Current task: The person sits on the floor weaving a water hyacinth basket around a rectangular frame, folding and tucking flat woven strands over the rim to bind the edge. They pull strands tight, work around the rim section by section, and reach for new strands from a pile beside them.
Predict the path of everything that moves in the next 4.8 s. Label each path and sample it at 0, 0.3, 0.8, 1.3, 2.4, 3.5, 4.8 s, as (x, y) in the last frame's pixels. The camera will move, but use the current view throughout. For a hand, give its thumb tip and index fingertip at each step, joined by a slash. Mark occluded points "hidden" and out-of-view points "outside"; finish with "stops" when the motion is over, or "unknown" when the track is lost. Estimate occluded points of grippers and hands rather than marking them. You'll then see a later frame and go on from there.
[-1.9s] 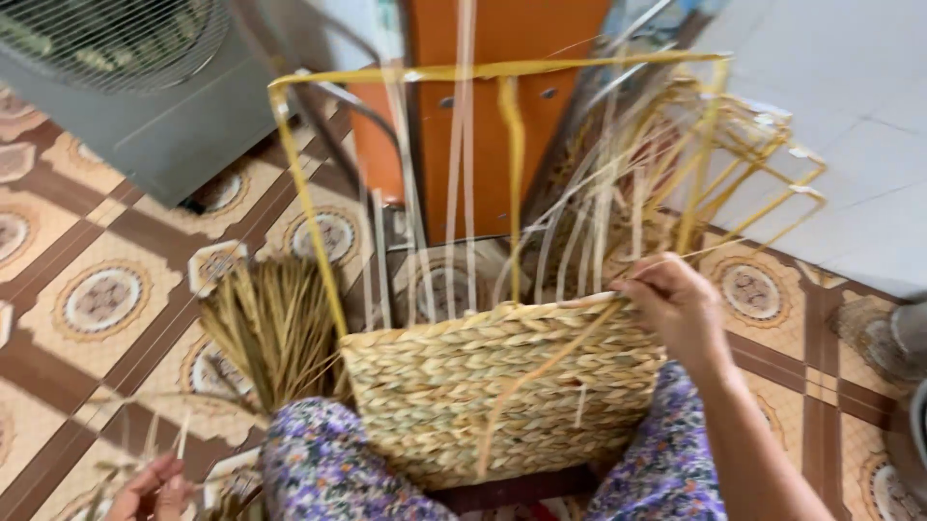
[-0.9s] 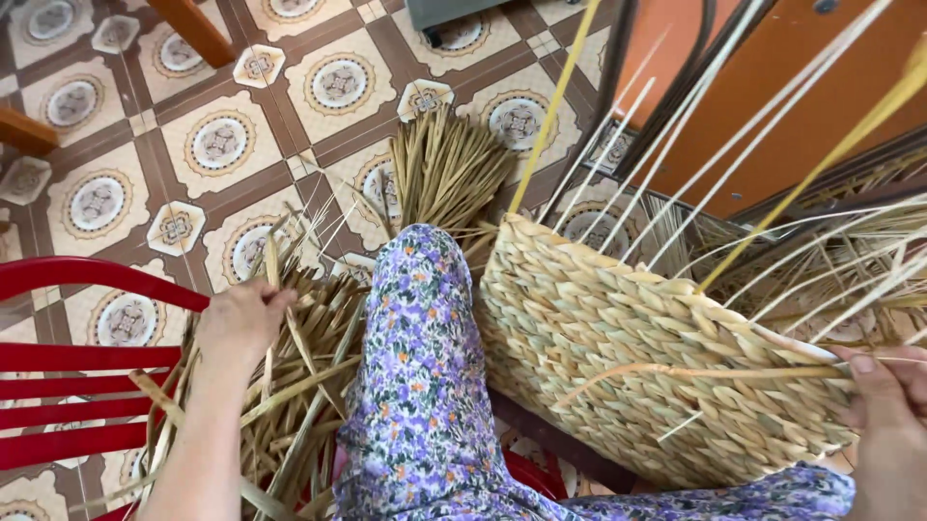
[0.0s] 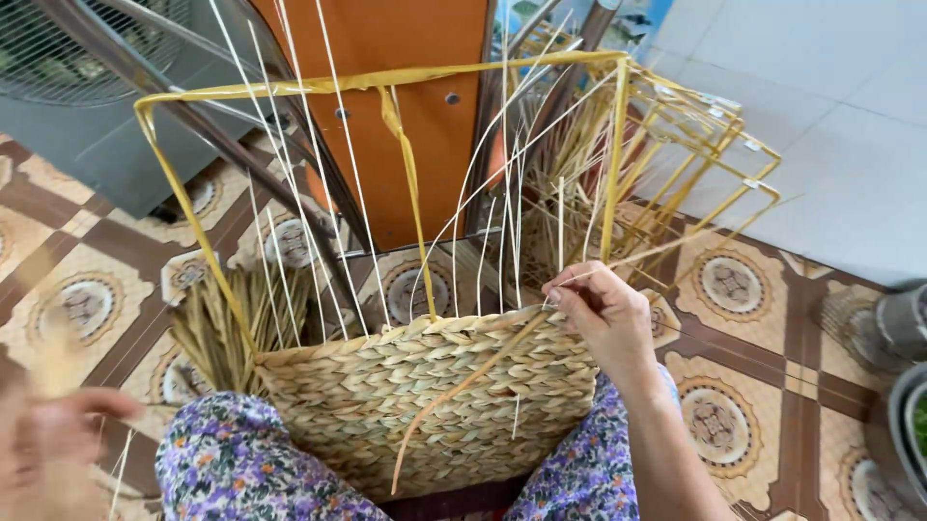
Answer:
woven water hyacinth basket on yellow frame: (435, 398) (425, 391) (425, 385) (425, 385) (414, 392) stops
flat tan water hyacinth strand: (54, 347) (418, 240) (402, 310) (264, 395) (363, 405) (364, 382) (414, 399)
left hand: (102, 434)/(119, 401) (453, 352)/(471, 344) (354, 265)/(379, 249) (201, 406)/(231, 395) (504, 312)/(503, 306) (451, 337)/(462, 323) (412, 330)/(419, 332)
right hand: (554, 293)/(557, 286) (547, 292)/(549, 290) (444, 414)/(439, 369) (459, 399)/(447, 382) (538, 331)/(543, 326) (513, 300)/(509, 282) (499, 296)/(500, 292)

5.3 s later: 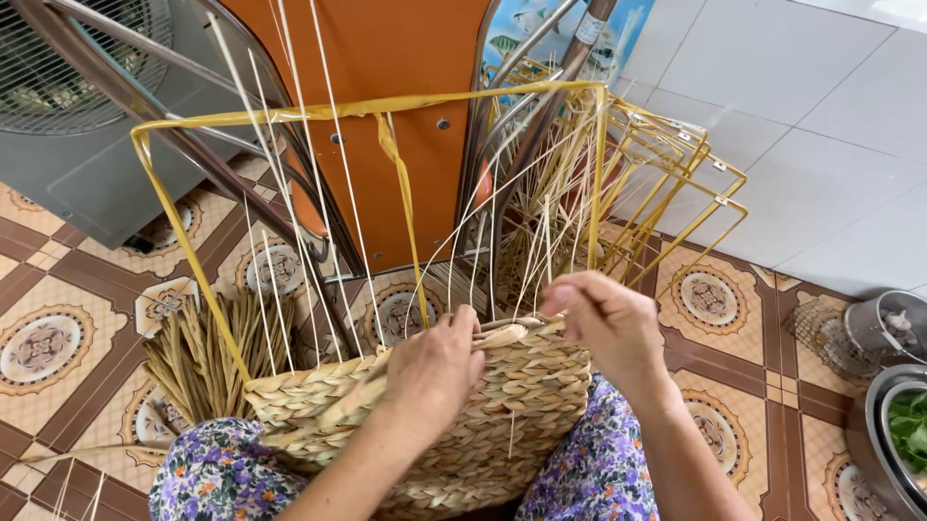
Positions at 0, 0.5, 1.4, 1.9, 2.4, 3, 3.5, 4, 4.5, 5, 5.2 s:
woven water hyacinth basket on yellow frame: (435, 412) (429, 418) (421, 427) (417, 438) (427, 438) (428, 439) (428, 437) (432, 431) (426, 434) (432, 429) (432, 429)
flat tan water hyacinth strand: (345, 407) (430, 427) (417, 439) (408, 448) (495, 382) (485, 394) hidden hidden hidden hidden hidden
long pale water hyacinth strand: hidden hidden hidden outside (302, 455) (283, 448) (262, 423) (281, 418) (305, 414) (289, 438) (293, 439)
left hand: (481, 357)/(466, 341) (372, 469)/(385, 423) outside (115, 473)/(136, 440) (509, 346)/(510, 333) (515, 354)/(508, 342) (522, 375)/(498, 335) (482, 346)/(481, 331) (488, 305)/(494, 301) (446, 340)/(429, 286) (454, 355)/(448, 337)
right hand: (550, 303)/(541, 293) (522, 325)/(515, 305) (507, 329)/(500, 330) (515, 330)/(511, 326) (550, 352)/(550, 345) (542, 371)/(541, 362) (521, 308)/(521, 306) (496, 345)/(496, 317) (505, 322)/(503, 313) (492, 313)/(484, 302) (495, 309)/(490, 298)

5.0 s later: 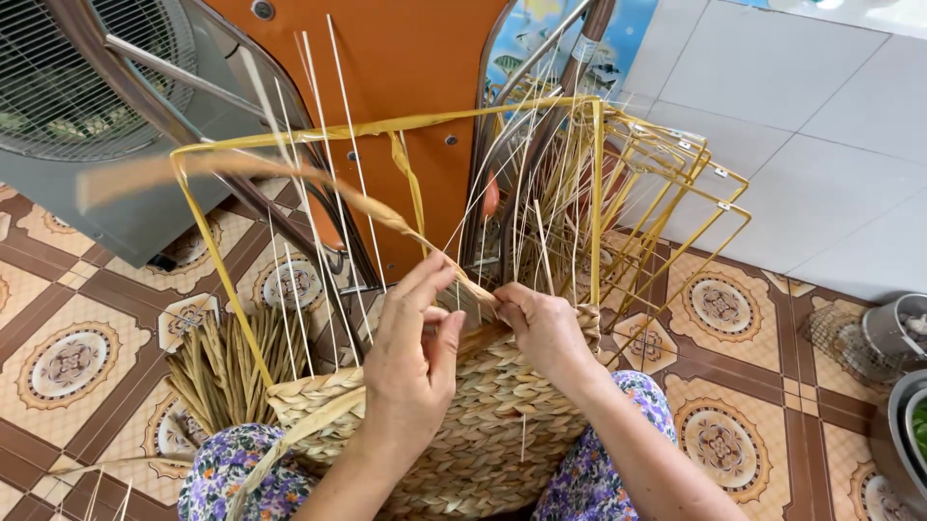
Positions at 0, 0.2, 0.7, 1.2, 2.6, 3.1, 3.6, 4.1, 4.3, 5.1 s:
long pale water hyacinth strand: (311, 423) (315, 424) (345, 447) (355, 335) (303, 298) (314, 400) (285, 393) (267, 406) (278, 402) (286, 370)
left hand: (460, 322)/(444, 273) (467, 339)/(462, 322) (513, 339)/(505, 342) (450, 325)/(431, 290) (465, 354)/(460, 361) (487, 379)/(506, 358) (474, 407)/(461, 334) (436, 348)/(424, 329) (456, 346)/(444, 344) (418, 364)/(410, 330)
right hand: (503, 306)/(495, 296) (506, 302)/(502, 293) (509, 307)/(504, 299) (507, 317)/(494, 303) (491, 324)/(488, 312) (490, 320)/(479, 311) (487, 319)/(486, 309) (459, 341)/(460, 321) (470, 329)/(471, 320) (462, 339)/(451, 329)

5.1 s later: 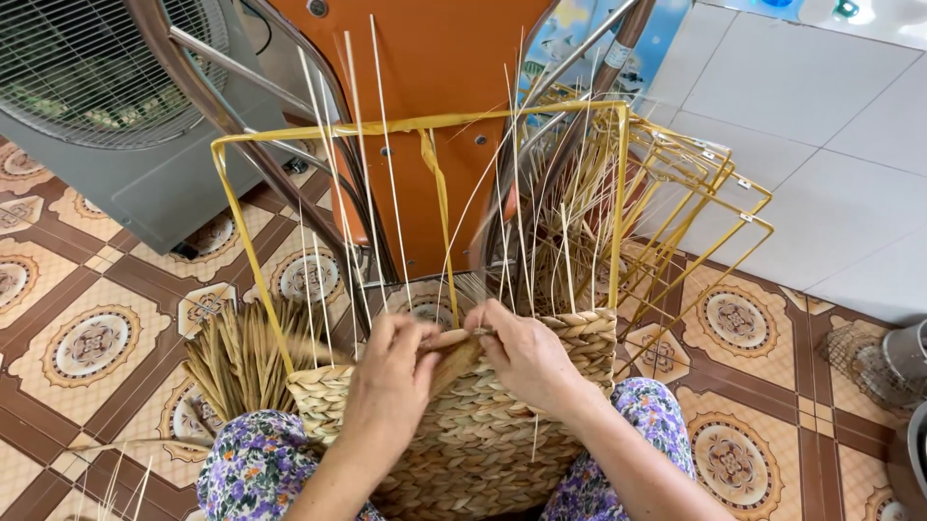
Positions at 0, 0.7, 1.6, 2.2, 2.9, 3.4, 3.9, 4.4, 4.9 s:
long pale water hyacinth strand: (311, 352) (300, 382) (333, 267) (387, 298) (256, 411) (310, 368) (354, 333) (334, 379) (312, 429)
left hand: (439, 353)/(432, 320) (431, 356)/(434, 341) (450, 284)/(439, 236) (366, 367)/(377, 360) (449, 396)/(406, 359) (425, 344)/(418, 327) (423, 317)/(426, 288) (419, 341)/(441, 314) (426, 390)/(416, 340)
right hand: (483, 332)/(472, 321) (470, 339)/(468, 319) (472, 309)/(466, 306) (479, 326)/(469, 307) (473, 304)/(462, 292) (444, 343)/(438, 320) (462, 320)/(463, 315) (451, 328)/(437, 316) (446, 319)/(441, 312)

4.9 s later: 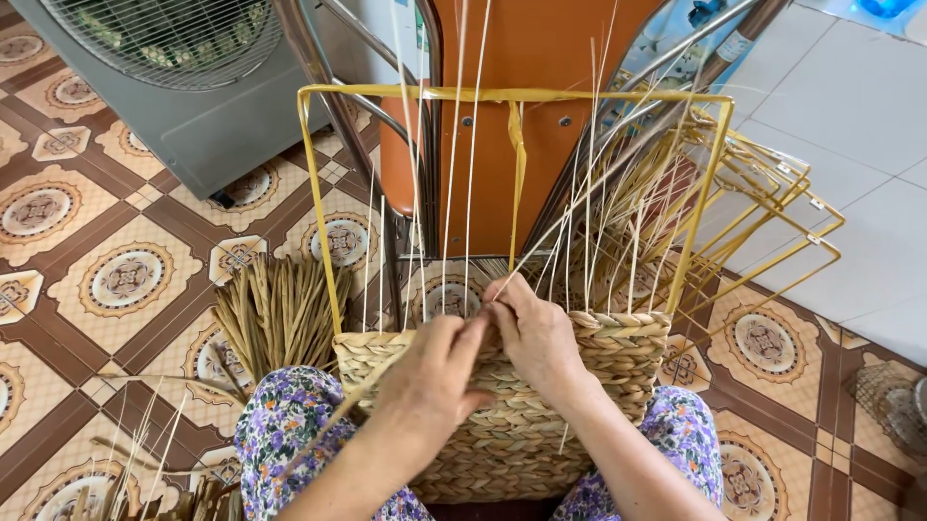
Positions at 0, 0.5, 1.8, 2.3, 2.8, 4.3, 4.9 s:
long pale water hyacinth strand: (355, 394) hidden (277, 388) (282, 385) (261, 381) (287, 419) (243, 268)
left hand: (470, 373)/(468, 322) (427, 338)/(427, 344) (397, 340)/(396, 333) (433, 344)/(428, 337) (433, 339)/(429, 314) (410, 350)/(407, 339) (414, 318)/(422, 315)
right hand: (497, 306)/(493, 298) (475, 335)/(473, 305) (470, 312)/(466, 301) (467, 317)/(464, 299) (462, 310)/(469, 304) (457, 305)/(450, 296) (436, 314)/(439, 309)

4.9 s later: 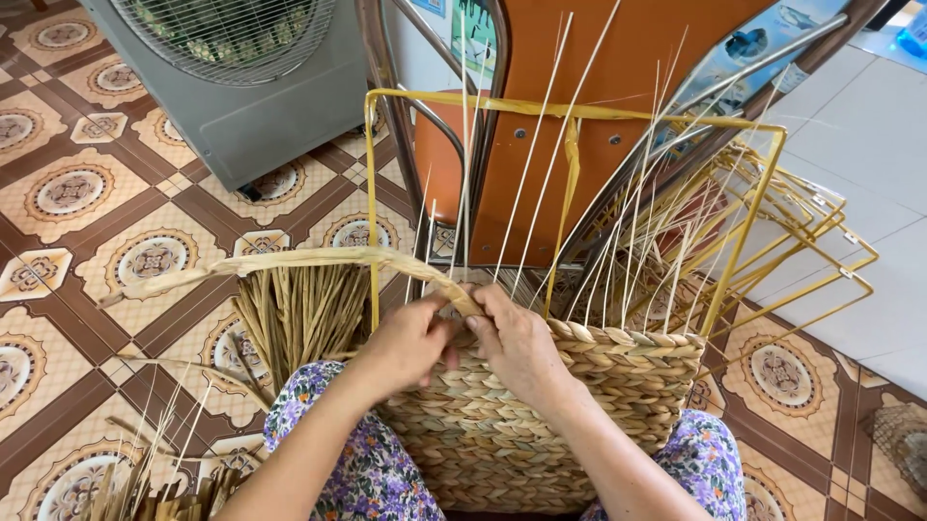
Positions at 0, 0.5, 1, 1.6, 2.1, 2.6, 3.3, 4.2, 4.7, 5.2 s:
long pale water hyacinth strand: (297, 259) (321, 221) (276, 415) (261, 389) (264, 406) (339, 382) (290, 421) (296, 420) (303, 416) (290, 423)
left hand: (455, 320)/(462, 317) (430, 332)/(409, 273) (445, 379)/(423, 336) (436, 334)/(432, 339) (437, 319)/(435, 315) (311, 396)/(307, 394) outside unknown
right hand: (476, 318)/(479, 313) (479, 323)/(462, 310) (472, 311)/(471, 302) (449, 318)/(449, 309) (455, 312)/(453, 305) (442, 318)/(442, 311) stops

